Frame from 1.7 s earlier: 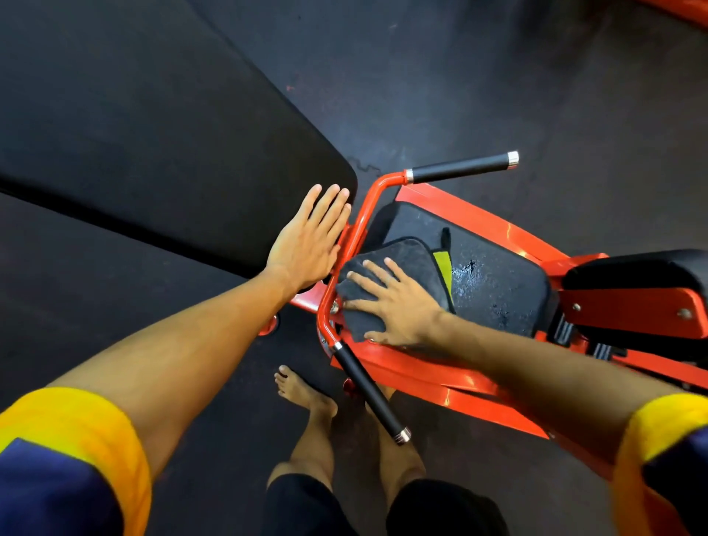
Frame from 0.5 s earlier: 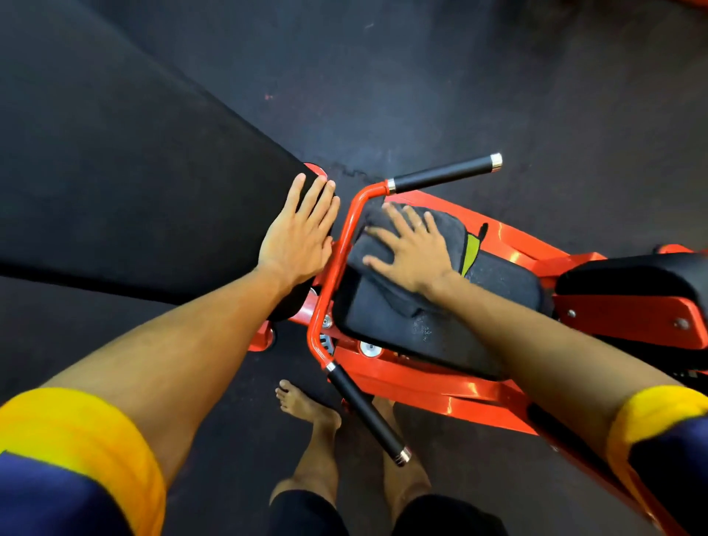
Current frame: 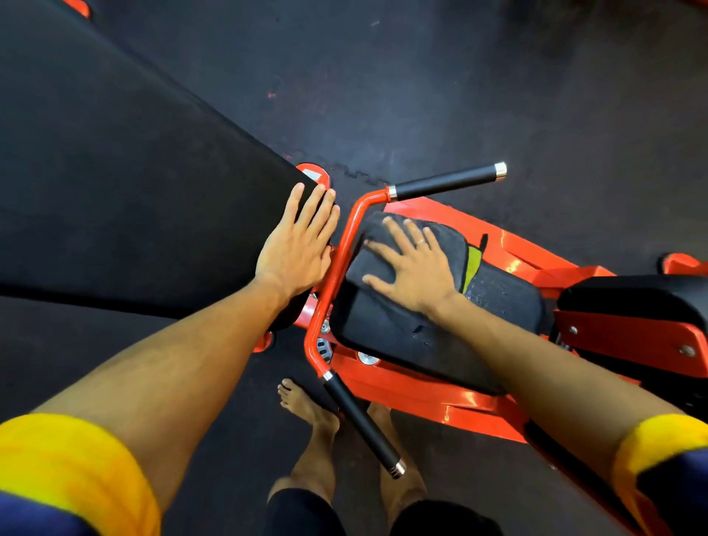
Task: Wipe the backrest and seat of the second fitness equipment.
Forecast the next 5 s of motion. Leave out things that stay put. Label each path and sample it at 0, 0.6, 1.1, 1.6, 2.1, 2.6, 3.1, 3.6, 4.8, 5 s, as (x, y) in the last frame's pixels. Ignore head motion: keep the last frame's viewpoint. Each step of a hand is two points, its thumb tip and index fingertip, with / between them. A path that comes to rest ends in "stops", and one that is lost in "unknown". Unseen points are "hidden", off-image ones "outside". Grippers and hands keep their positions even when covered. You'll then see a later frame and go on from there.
grey cleaning cloth: (412, 263) (417, 264) (431, 270) (416, 289) (420, 335) (391, 329) (425, 323) (442, 310) (453, 272) (486, 289)
left hand: (337, 244)/(341, 200) (337, 245)/(341, 201) (336, 244)/(340, 201) (337, 246)/(341, 202) (313, 310)/(324, 269) (314, 314)/(322, 274) (356, 309)/(356, 274) (367, 290)/(368, 262) (399, 256)/(398, 224) (403, 257)/(403, 226)
right hand: (367, 278)/(373, 246) (377, 241)/(403, 213) (393, 239)/(425, 222) (368, 307)/(384, 256) (379, 378)/(368, 324) (363, 361)/(341, 318) (375, 323)/(385, 279) (390, 300)/(401, 263) (407, 240)/(428, 232) (445, 263)/(459, 246)

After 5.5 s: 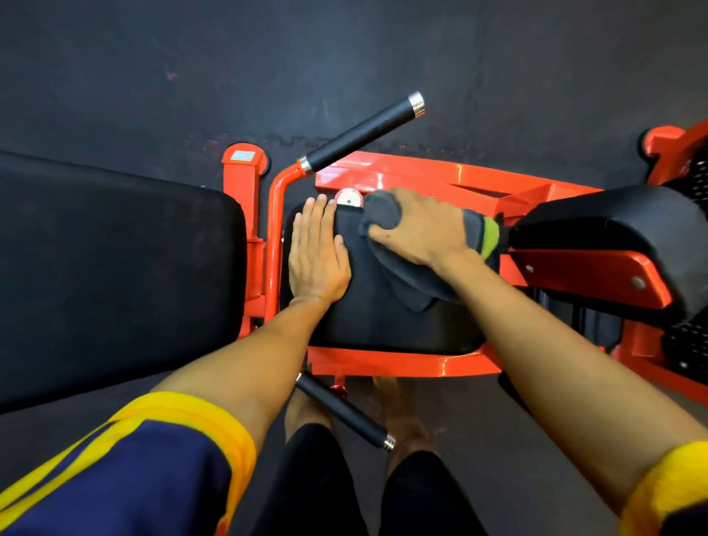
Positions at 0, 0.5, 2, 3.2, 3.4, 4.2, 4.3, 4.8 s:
grey cleaning cloth: (420, 249) (408, 258) (438, 249) (454, 314) (447, 316) (453, 318) stops
left hand: (334, 236)/(326, 201) (335, 237)/(325, 202) (376, 240)/(384, 207) (378, 241)/(386, 206) (379, 243)/(385, 206) (380, 251)/(413, 216) (394, 250)/(424, 216) (415, 253)/(438, 220)
right hand: (371, 225)/(391, 202) (352, 253)/(388, 206) (415, 196)/(442, 203) (440, 283)/(509, 280) (430, 280)/(496, 271) (451, 284)/(511, 293) (442, 293)/(506, 301) (433, 296)/(498, 290)

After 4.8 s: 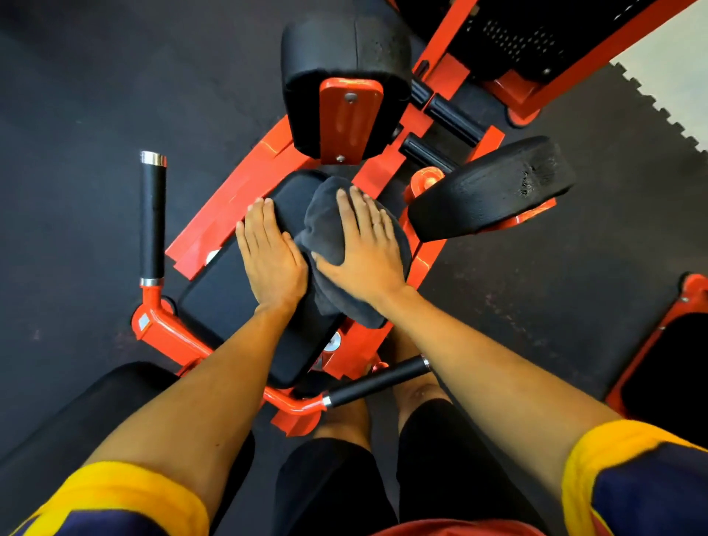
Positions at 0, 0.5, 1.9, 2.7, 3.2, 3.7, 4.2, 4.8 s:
grey cleaning cloth: (348, 249) (354, 275) (354, 324) (443, 233) (526, 148) (685, 33) (545, 167) (503, 178)
black knee pad with red plate: (490, 190) (490, 190) (490, 190) (490, 190) (490, 190) (490, 190) (509, 206) (502, 207)
left hand: (277, 239)/(259, 202) (277, 237)/(260, 203) (341, 275)/(340, 287) (382, 132)/(402, 150) (437, 93)/(453, 86) (427, 230)/(435, 226) (460, 212)/(458, 195) (446, 220)/(445, 184)
right hand: (317, 249)/(348, 192) (337, 260)/(389, 232) (316, 310)/(364, 274) (473, 188)/(478, 125) (519, 150)/(495, 44) (703, 37)/outside (538, 180)/(473, 148) (491, 188)/(444, 186)

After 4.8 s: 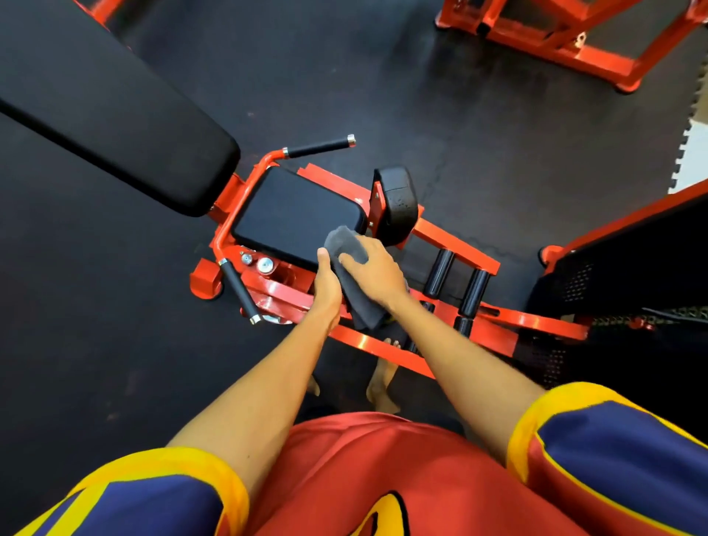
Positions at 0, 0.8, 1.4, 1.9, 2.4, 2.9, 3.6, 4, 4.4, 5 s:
grey cleaning cloth: (356, 274) (368, 265) (370, 277) (371, 289) (383, 307) (380, 294) (356, 257) (368, 264) (372, 269) (412, 264)
black knee pad with red plate: (352, 298) (355, 286) (356, 295) (352, 295) (361, 292) (359, 286) (359, 292) (357, 283) (358, 284) (363, 290)
left hand: (329, 250)/(352, 256) (328, 252)/(349, 256) (349, 247)/(354, 244) (343, 254)/(352, 267) (338, 256)/(346, 264) (348, 240)/(352, 255) (340, 253)/(340, 243) (334, 257)/(328, 246) (333, 260)/(325, 250) (338, 225)/(339, 220)
right hand: (345, 259)/(345, 246) (344, 248)/(338, 254) (359, 251)/(357, 248) (370, 261)/(373, 261) (395, 294)/(385, 299) (379, 264)/(374, 265) (345, 248)/(345, 239) (345, 240)/(341, 250) (352, 243)/(357, 247) (406, 240)/(406, 233)

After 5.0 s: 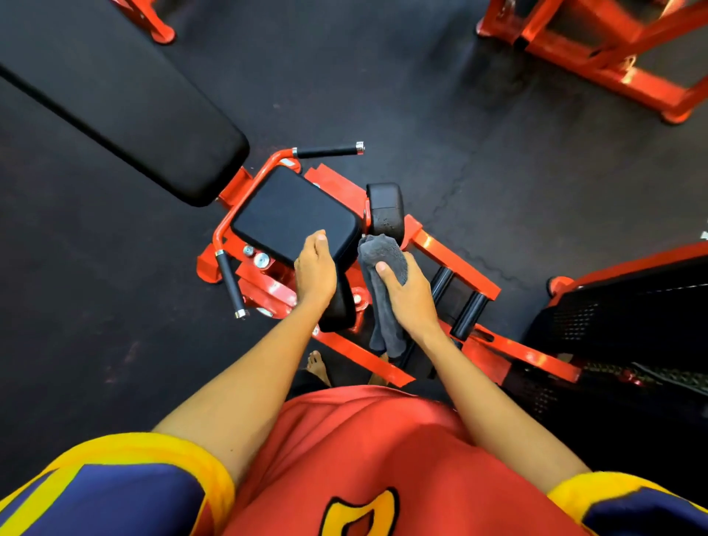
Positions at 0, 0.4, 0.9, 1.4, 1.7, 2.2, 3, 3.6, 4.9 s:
grey cleaning cloth: (384, 287) (404, 244) (394, 195) (398, 203) (392, 189) (394, 193) (408, 231) (409, 253) (412, 209)
black knee pad with red plate: (384, 212) (384, 212) (384, 233) (387, 220) (383, 221) (382, 218) (390, 221) (392, 226) (389, 209)
left hand: (318, 237)/(323, 231) (353, 214)/(359, 207) (363, 209)/(376, 213) (364, 209)/(378, 205) (364, 207)/(364, 194) (363, 208)/(363, 197) (377, 187)/(378, 199) (375, 193)/(374, 205) (376, 185)/(371, 175)
right hand: (381, 263)/(383, 254) (402, 232)/(412, 216) (371, 177)/(385, 164) (374, 214)/(385, 188) (363, 166)/(368, 176) (382, 170)/(380, 172) (405, 206)/(405, 213) (423, 237)/(422, 245) (388, 173)/(384, 185)

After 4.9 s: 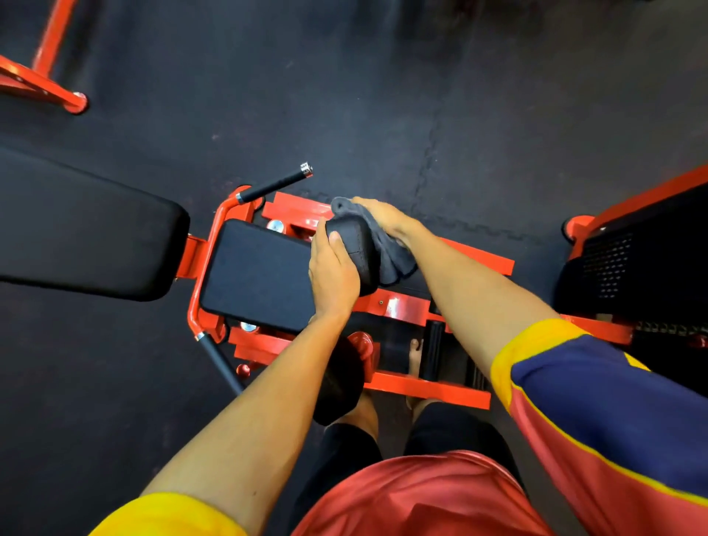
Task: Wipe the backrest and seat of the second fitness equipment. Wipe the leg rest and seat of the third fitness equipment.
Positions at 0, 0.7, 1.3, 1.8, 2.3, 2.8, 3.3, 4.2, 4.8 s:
grey cleaning cloth: (382, 238) (381, 251) (394, 274) (399, 279) (388, 281) (206, 360) outside outside outside
black knee pad with red plate: (354, 252) (352, 253) (350, 264) (361, 272) (345, 290) (360, 283) (360, 283) hidden hidden
left hand: (328, 234)/(320, 219) (327, 242)/(316, 229) (330, 254)/(321, 241) (336, 263)/(325, 262) (328, 271)/(332, 269) (167, 331)/(192, 317) outside outside outside
right hand: (340, 207)/(341, 221) (368, 222)/(373, 223) (393, 261)/(407, 257) (402, 252)/(411, 248) (353, 292)/(361, 261) (204, 354)/(204, 308) outside outside outside

